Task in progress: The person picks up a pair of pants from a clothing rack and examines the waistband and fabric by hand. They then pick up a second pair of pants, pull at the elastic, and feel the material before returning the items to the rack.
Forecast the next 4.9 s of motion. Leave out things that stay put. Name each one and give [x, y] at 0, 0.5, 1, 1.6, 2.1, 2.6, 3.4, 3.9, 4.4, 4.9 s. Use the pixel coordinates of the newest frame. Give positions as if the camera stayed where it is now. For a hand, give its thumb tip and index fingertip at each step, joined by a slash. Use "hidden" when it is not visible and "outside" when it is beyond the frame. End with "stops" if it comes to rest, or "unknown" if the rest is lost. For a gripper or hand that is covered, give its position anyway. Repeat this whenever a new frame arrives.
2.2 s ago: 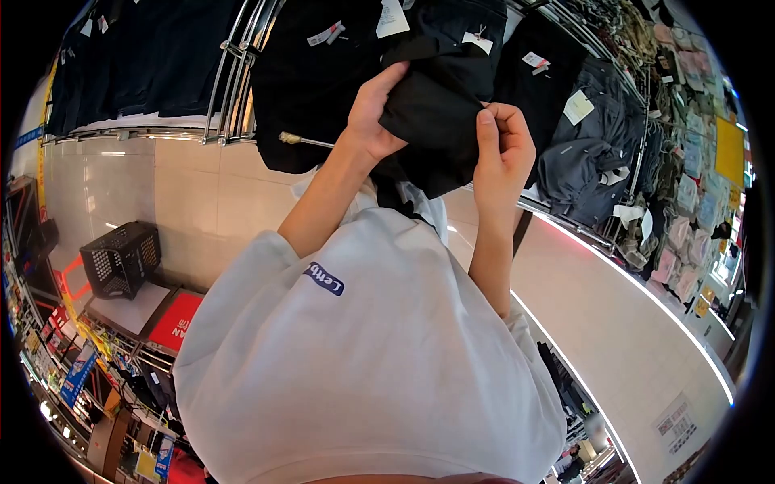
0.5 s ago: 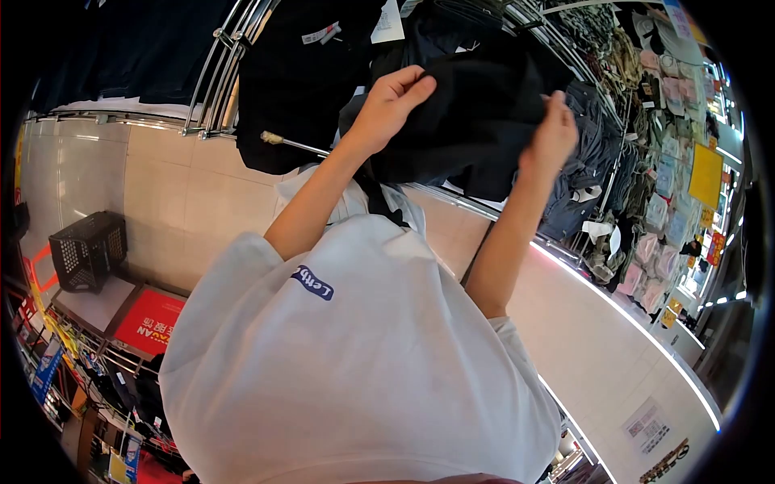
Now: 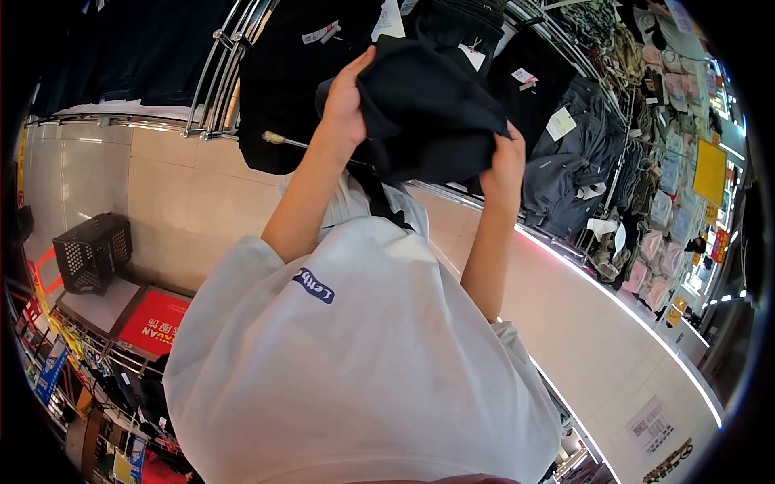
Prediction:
black pants: [427, 115] [435, 116] [455, 125] [461, 160] [457, 126] [456, 140] [436, 149] [437, 160] [444, 164] [438, 166]
left hand: [374, 51]/[397, 53] [371, 54]/[392, 51] [397, 128]/[396, 130] [445, 151]/[443, 136] [446, 104]/[433, 96] [435, 129]/[439, 93] [440, 101]/[439, 99] [448, 113]/[452, 109] [458, 121]/[471, 105] [457, 131]/[463, 120]
right hand: [489, 123]/[484, 108] [502, 131]/[501, 115] [529, 137]/[524, 126] [511, 117]/[513, 85] [501, 112]/[492, 111] [519, 140]/[510, 121] [494, 160]/[495, 178] [496, 137]/[476, 147] [497, 142]/[482, 152] [482, 144]/[484, 169]

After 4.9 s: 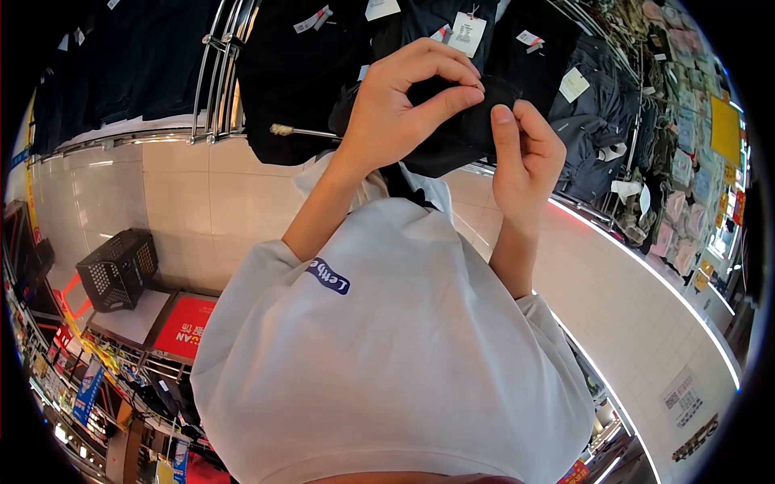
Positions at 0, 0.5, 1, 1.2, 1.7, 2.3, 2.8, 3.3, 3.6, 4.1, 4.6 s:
black pants: [451, 137] [447, 129] [443, 126] [446, 149] [447, 142] [442, 139] [444, 152] [441, 142] [433, 134] [438, 128] [453, 121]
left hand: [466, 97]/[470, 85] [456, 81]/[458, 75] [440, 71]/[440, 44] [472, 111]/[474, 58] [465, 97]/[463, 72] [453, 90]/[449, 79] [470, 115]/[466, 93] [464, 98]/[462, 89] [450, 85]/[444, 73] unknown
right hand: [494, 109]/[500, 136] [497, 110]/[500, 137] [499, 112]/[499, 135] [491, 112]/[491, 129] [485, 123]/[493, 128] [486, 125]/[495, 132] [482, 127]/[488, 127] [483, 120]/[493, 129] [484, 117]/[493, 129] [492, 113]/[499, 124] [501, 110]/[502, 123]

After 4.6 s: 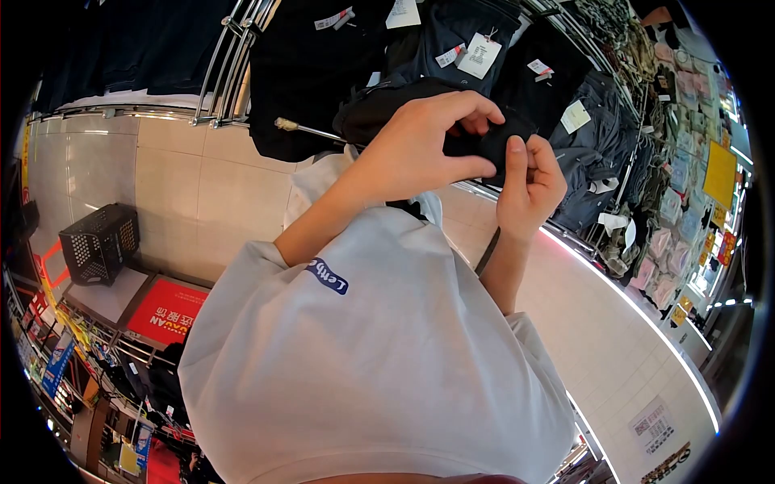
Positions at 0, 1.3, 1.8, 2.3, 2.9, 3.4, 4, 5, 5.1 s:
black pants: [466, 143] [469, 152] [461, 158] [457, 149] [459, 160] [456, 150] [452, 145] [458, 157] [458, 157]
left hand: [486, 164]/[495, 124] [480, 171]/[494, 130] [465, 132]/[466, 114] [455, 113]/[453, 98] [477, 131]/[475, 108] [460, 114]/[457, 99] [448, 95]/[444, 85] [477, 122]/[474, 104] [476, 121]/[473, 103]

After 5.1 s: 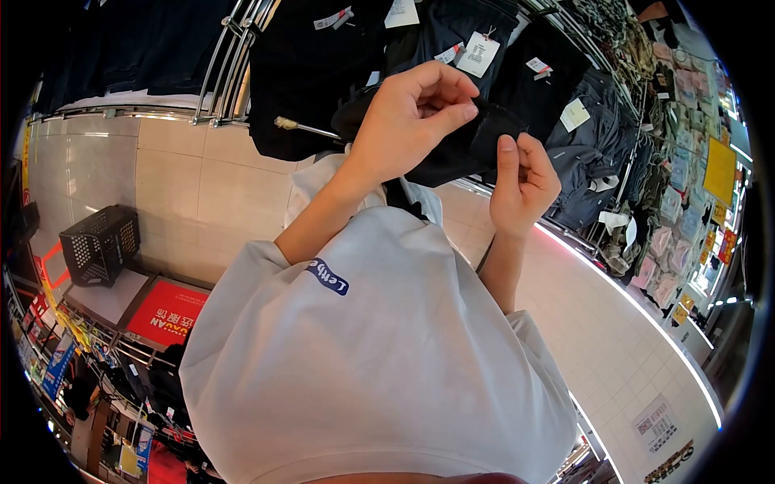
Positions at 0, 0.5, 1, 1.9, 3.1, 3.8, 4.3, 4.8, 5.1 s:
black pants: [457, 150] [456, 147] [450, 160] [451, 146] [451, 157] [448, 153] [443, 148] [443, 143] [442, 140]
left hand: [474, 114]/[471, 96] [467, 107]/[465, 95] [479, 126]/[476, 100] [454, 104]/[453, 107] [460, 127]/[453, 133] [452, 130]/[454, 108] [450, 117]/[446, 89] [441, 109]/[437, 89] [435, 105]/[431, 85]

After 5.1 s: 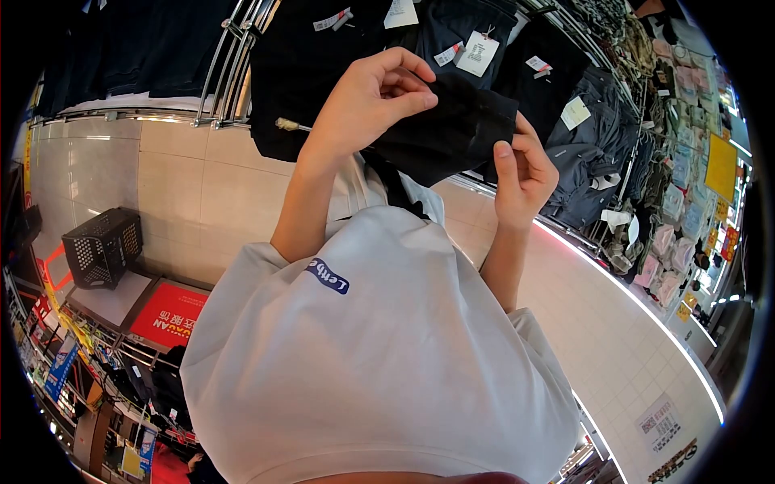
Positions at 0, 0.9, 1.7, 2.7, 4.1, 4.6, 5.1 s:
black pants: [442, 138] [451, 138] [486, 137] [436, 134] [439, 141] stops
left hand: [434, 103]/[430, 83] [438, 113]/[443, 89] [474, 177]/[493, 109] [418, 67]/[425, 62] [432, 80]/[438, 88] [436, 79]/[433, 86] [438, 86]/[437, 87]
right hand: [498, 144]/[494, 138] [517, 128]/[510, 117] [574, 135]/[568, 116] [489, 119]/[514, 100] [467, 125]/[463, 109] [469, 152]/[463, 112] [464, 151]/[465, 111]

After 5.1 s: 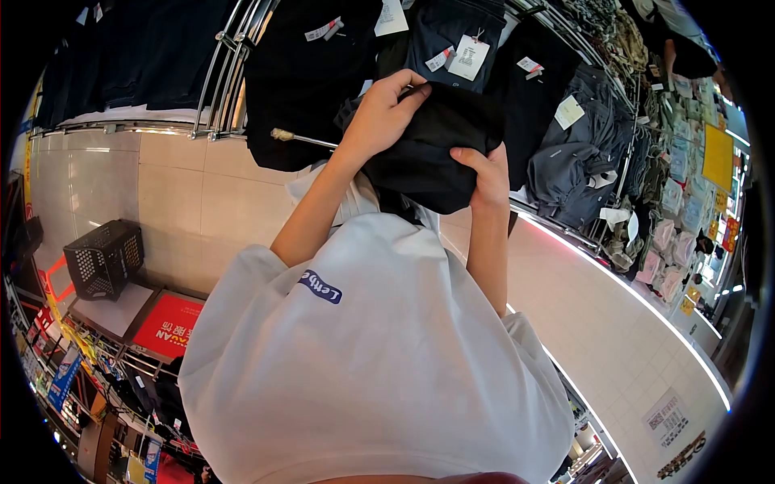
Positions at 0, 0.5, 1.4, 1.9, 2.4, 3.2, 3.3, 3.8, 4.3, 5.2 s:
black pants: [431, 150] [439, 156] [443, 149] [459, 151] [456, 142] [459, 150] [462, 150] [452, 123] [421, 124] [421, 140]
left hand: [426, 91]/[426, 92] [444, 128]/[447, 113] [430, 111]/[432, 102] [442, 131]/[422, 128] [430, 95]/[425, 113] [421, 116]/[402, 96] [421, 129]/[406, 115] [382, 73]/[402, 75] [411, 95]/[424, 84] [428, 109]/[436, 103]
right hand: [454, 154]/[454, 114] [463, 136]/[465, 111] [470, 136]/[474, 111] [526, 129]/[527, 108] [514, 140]/[521, 123] [538, 140]/[519, 116] [550, 142]/[532, 117] [536, 150]/[550, 128] [472, 108]/[471, 103] [457, 110]/[460, 120]

